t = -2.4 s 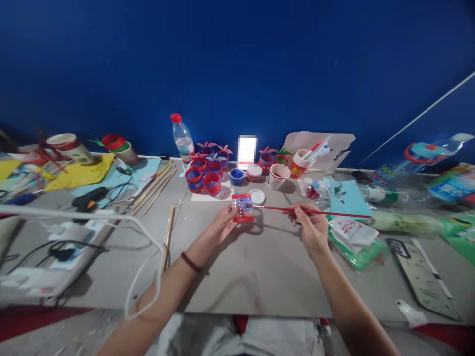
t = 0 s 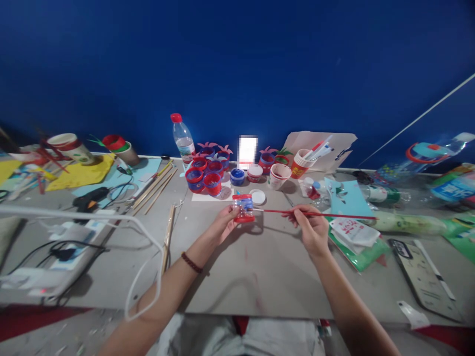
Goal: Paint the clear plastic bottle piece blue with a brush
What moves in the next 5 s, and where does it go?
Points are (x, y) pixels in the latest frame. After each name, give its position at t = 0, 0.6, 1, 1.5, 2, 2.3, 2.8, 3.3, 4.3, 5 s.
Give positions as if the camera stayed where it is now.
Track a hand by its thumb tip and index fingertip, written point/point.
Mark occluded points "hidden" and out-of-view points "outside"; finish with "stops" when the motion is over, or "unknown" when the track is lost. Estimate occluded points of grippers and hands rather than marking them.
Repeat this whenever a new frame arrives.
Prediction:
long red paintbrush: (313, 214) (315, 214) (313, 230) (315, 235) (313, 230) (308, 221) (316, 214) (315, 217) stops
right hand: (295, 209)/(292, 211) (298, 209)/(294, 210) (287, 220)/(280, 220) (289, 223)/(281, 223) (291, 223)/(281, 222) (290, 215)/(281, 216) (301, 209)/(296, 212) (296, 211)/(289, 214) stops

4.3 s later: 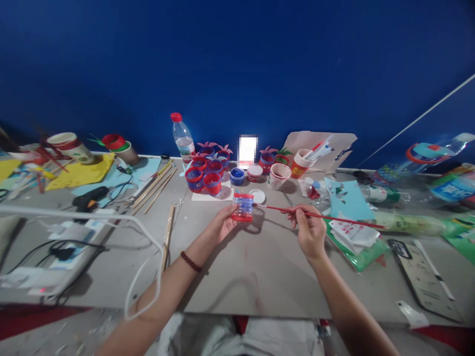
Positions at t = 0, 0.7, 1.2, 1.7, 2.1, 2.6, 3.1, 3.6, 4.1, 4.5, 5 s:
long red paintbrush: (316, 216) (315, 218) (317, 217) (313, 217) (319, 218) (312, 218) (320, 219) (310, 220) (318, 216) (334, 200) (264, 150)
right hand: (298, 210)/(292, 212) (295, 211)/(289, 213) (301, 210)/(297, 213) (295, 213)/(288, 216) (302, 212)/(296, 215) (291, 214)/(284, 217) (298, 211)/(293, 214) (290, 214)/(284, 218) (301, 209)/(295, 212) (304, 192)/(298, 192) (253, 156)/(249, 160)

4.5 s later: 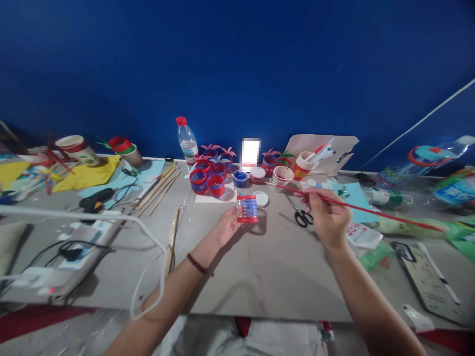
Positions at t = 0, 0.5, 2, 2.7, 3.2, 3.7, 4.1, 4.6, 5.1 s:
long red paintbrush: (338, 203) (267, 153) (256, 159) (260, 158) (262, 159) (262, 157) (263, 156) (262, 157) (261, 160)
right hand: (308, 195)/(301, 194) (256, 159)/(253, 162) (247, 165)/(244, 170) (249, 164)/(248, 170) stops

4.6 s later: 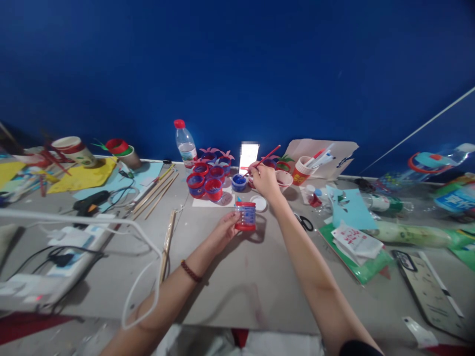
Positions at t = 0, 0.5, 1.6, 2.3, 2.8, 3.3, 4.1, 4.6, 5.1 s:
long red paintbrush: (261, 161) (260, 164) (262, 162) (258, 164) (297, 157) (313, 205) (308, 224) stops
right hand: (251, 167)/(246, 172) (251, 168)/(245, 174) (252, 168)/(246, 173) (249, 169)/(244, 176) (279, 152)/(277, 163) (308, 200)/(301, 204) (293, 221)/(287, 222) stops

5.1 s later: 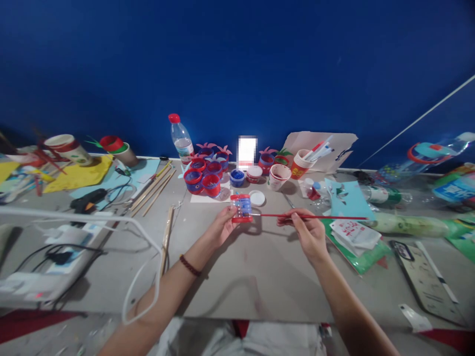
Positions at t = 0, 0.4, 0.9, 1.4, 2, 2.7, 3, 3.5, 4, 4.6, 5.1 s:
long red paintbrush: (307, 217) (308, 216) (310, 216) (310, 216) (308, 219) (318, 218) (311, 221) (318, 218) (317, 222) (317, 222) (320, 218)

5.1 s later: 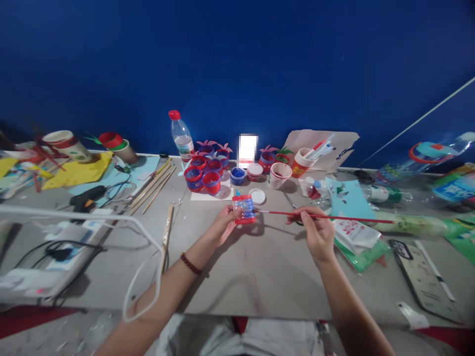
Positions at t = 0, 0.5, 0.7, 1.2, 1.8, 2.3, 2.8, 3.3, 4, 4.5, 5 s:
left hand: (242, 208)/(240, 208) (244, 210)/(240, 208) (243, 209)/(242, 208) (245, 211)/(241, 209) stops

